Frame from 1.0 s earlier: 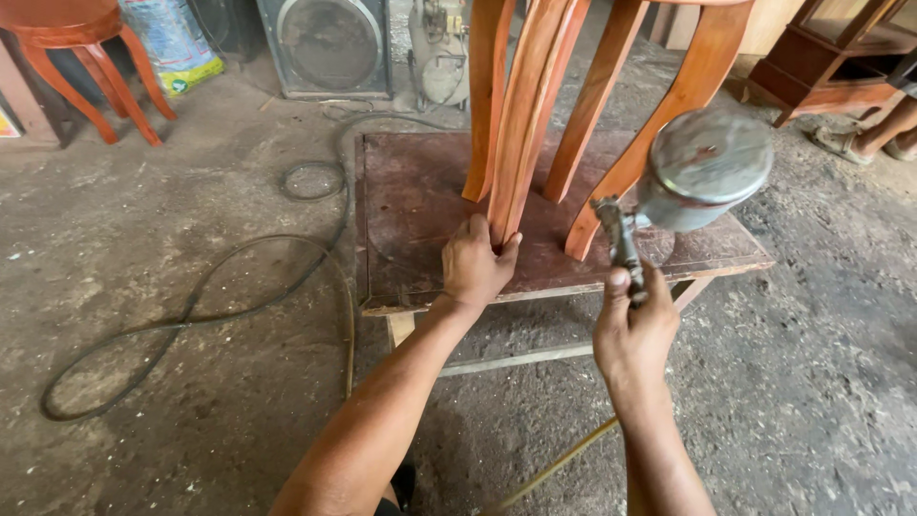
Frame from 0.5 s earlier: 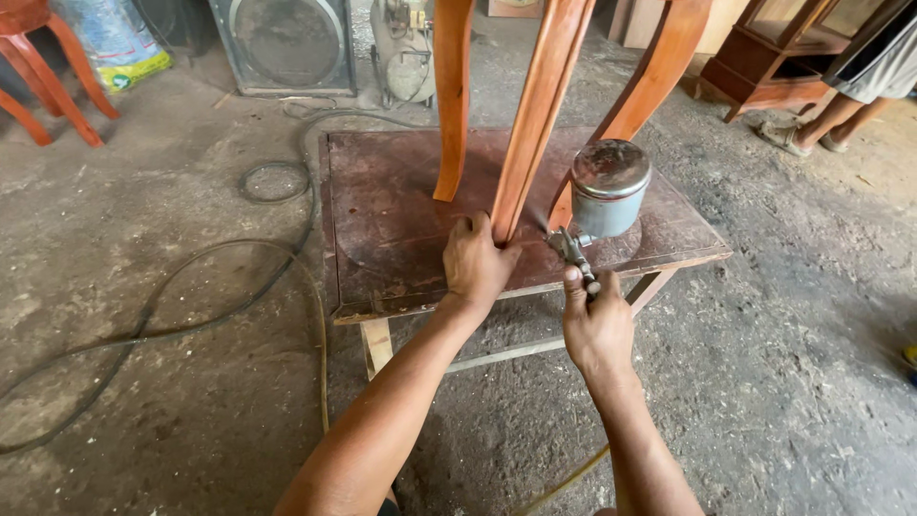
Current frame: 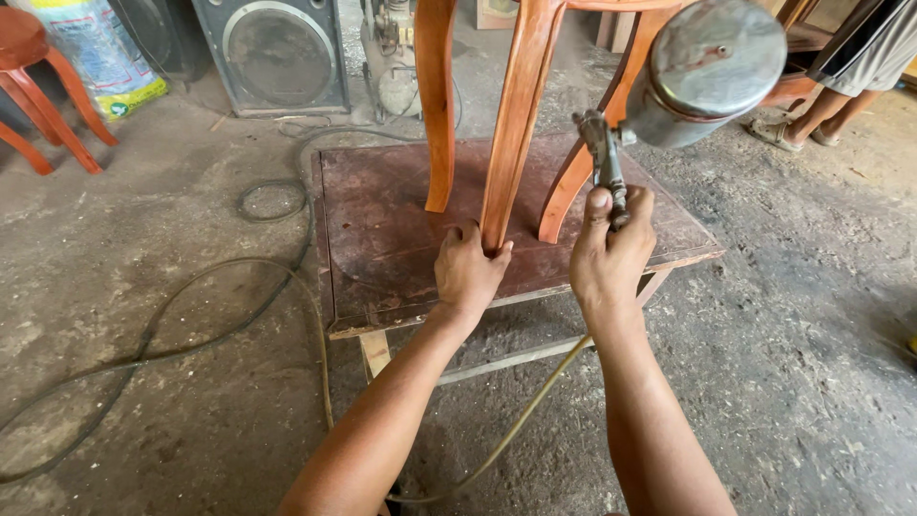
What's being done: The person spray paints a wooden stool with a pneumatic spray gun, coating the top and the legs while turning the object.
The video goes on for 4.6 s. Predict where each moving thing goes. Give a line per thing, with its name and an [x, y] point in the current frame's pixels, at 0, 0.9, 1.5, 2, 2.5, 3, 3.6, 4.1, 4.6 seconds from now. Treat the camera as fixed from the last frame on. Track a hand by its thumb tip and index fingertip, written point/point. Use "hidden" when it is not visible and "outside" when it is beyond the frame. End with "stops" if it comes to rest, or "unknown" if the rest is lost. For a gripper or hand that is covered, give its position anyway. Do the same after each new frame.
orange wooden stool with carved rim: [527, 83] [531, 86] [525, 86] [532, 87] [532, 90] [535, 85] [533, 54] [530, 67] [515, 78]
metal pneumatic spray gun with paint cup: [652, 118] [578, 179] [661, 68] [602, 173] [567, 215] [680, 161] [636, 269] [616, 276] [599, 210]
left hand: [509, 244]/[478, 236] [511, 249]/[478, 238] [509, 249]/[476, 236] [509, 250]/[477, 239] [510, 258]/[477, 244] [520, 247]/[490, 246] [407, 20]/[395, 7] [448, 63]/[419, 50] [490, 160]/[447, 142]
right hand: [596, 186]/[609, 203] [546, 233]/[567, 252] [600, 141]/[613, 164] [563, 225]/[585, 247] [547, 261]/[574, 281] [625, 239]/[624, 245] [604, 329]/[603, 320] [585, 339]/[589, 329] [567, 270]/[583, 287]

